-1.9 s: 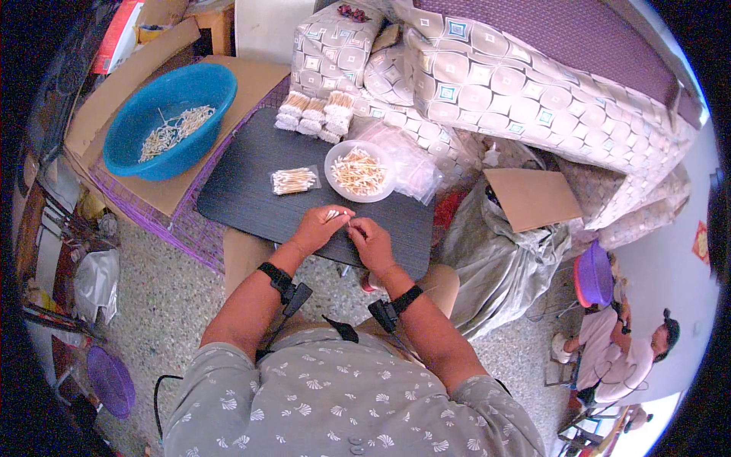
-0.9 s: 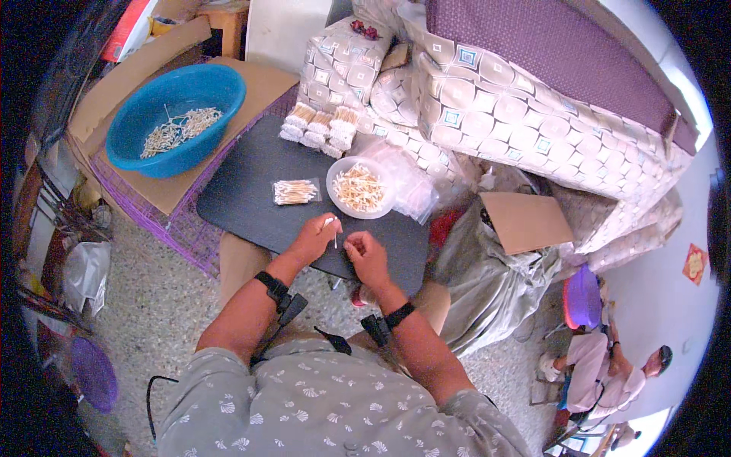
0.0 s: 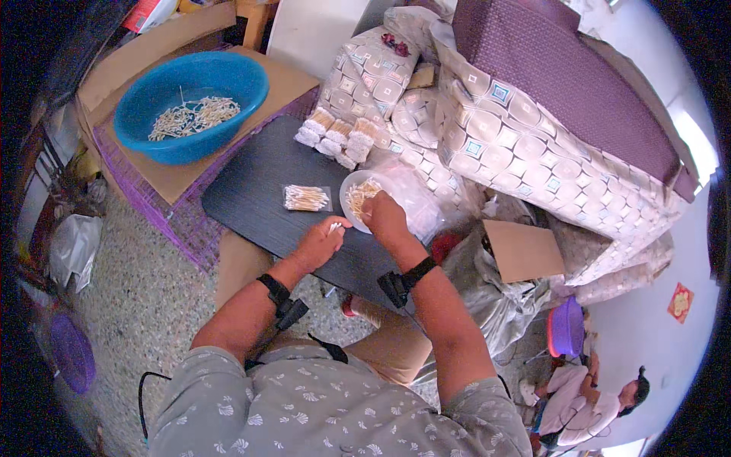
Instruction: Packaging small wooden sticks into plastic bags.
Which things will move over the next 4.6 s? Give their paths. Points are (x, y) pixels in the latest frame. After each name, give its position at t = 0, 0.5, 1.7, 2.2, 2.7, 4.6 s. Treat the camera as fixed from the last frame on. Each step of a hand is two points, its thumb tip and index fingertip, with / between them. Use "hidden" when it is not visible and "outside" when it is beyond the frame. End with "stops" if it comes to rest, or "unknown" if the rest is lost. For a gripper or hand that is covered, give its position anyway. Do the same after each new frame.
small bunch of cotton swabs: (333, 227) (336, 230) (328, 234) (339, 245) (332, 238) (333, 220)
single wooden cotton swab: hidden (385, 213) (348, 247) (363, 244) (354, 244) hidden
left hand: (342, 230)/(349, 229) (346, 232)/(352, 233) (345, 241)/(344, 241) (349, 252)/(344, 247) (346, 245)/(346, 241) (343, 222)/(346, 232)
right hand: (365, 216)/(368, 211) (382, 212)/(387, 209) (352, 253)/(356, 251) (357, 250)/(358, 249) (353, 252)/(355, 251) (374, 230)/(374, 229)

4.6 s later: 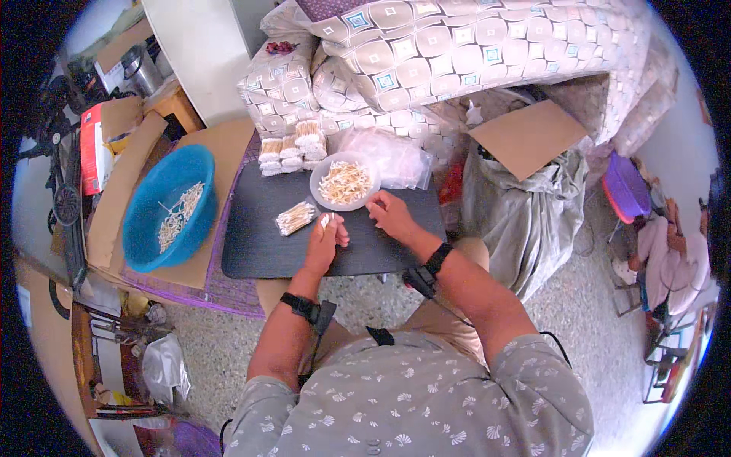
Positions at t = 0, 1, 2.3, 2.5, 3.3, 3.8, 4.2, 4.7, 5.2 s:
small bunch of cotton swabs: (324, 222) (335, 227) (337, 225) (337, 224) (330, 225) (330, 225) (332, 227) (338, 229) (331, 228)
single wooden cotton swab: hidden hidden hidden (338, 171) (353, 220) (352, 226) (352, 227) (362, 222) (358, 220)
left hand: (333, 218)/(342, 223) (340, 226)/(342, 225) (342, 224)/(344, 225) (341, 224)/(343, 226) (342, 221)/(344, 218) (345, 223)/(345, 222) stops
right hand: (368, 206)/(370, 205) (345, 186)/(345, 182) (341, 177)/(343, 174) (340, 175)/(342, 174) (357, 228)/(357, 226) (355, 232)/(356, 228) (355, 232)/(358, 228) (361, 225)/(362, 223) (357, 223)/(357, 227)

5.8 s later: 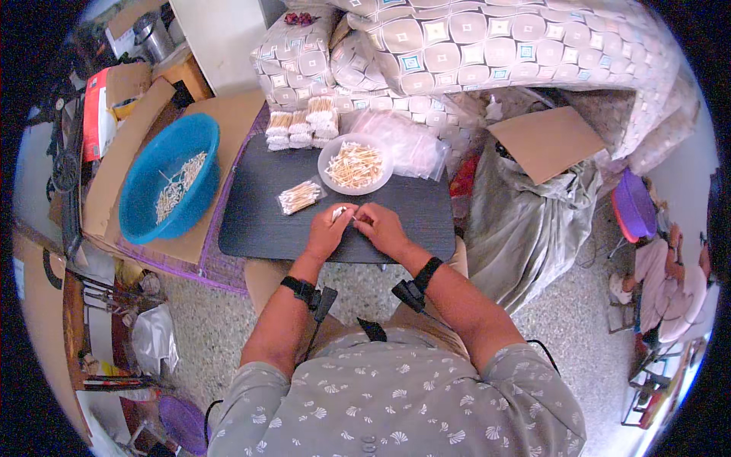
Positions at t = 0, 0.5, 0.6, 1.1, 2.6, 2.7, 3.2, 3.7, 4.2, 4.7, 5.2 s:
small bunch of cotton swabs: (338, 213) (336, 211) (339, 212) (336, 206) (321, 206) (313, 210) (331, 235) (351, 251) (355, 257) (361, 263) (366, 253)
left hand: (350, 212)/(353, 209) (343, 209)/(347, 212) (345, 210)/(347, 215) (346, 205)/(348, 209) (332, 207)/(338, 214) (326, 207)/(339, 215) (344, 231)/(352, 236) (373, 260)/(374, 256) (375, 265)/(378, 250) (375, 278)/(376, 264) (360, 262)/(365, 271)
right hand: (355, 224)/(359, 219) (359, 235)/(349, 217) (390, 278)/(370, 236) (626, 444)/(650, 416) (635, 340)/(631, 332) (625, 339)/(620, 332) (491, 253)/(477, 241) (363, 256)/(355, 227) (367, 264)/(361, 245) (362, 262)/(364, 257) (369, 252)/(362, 244)

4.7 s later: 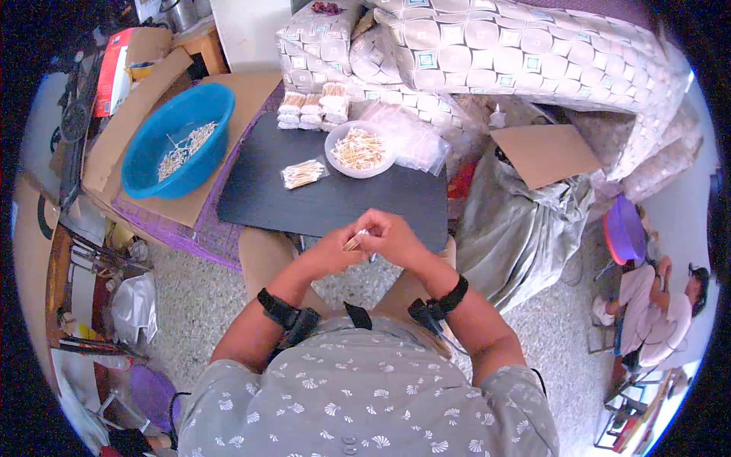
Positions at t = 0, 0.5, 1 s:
left hand: (367, 255)/(369, 244) (354, 239)/(358, 249) (347, 230)/(345, 237)
right hand: (356, 239)/(359, 234) (363, 231)/(358, 223) (367, 221)/(363, 221)

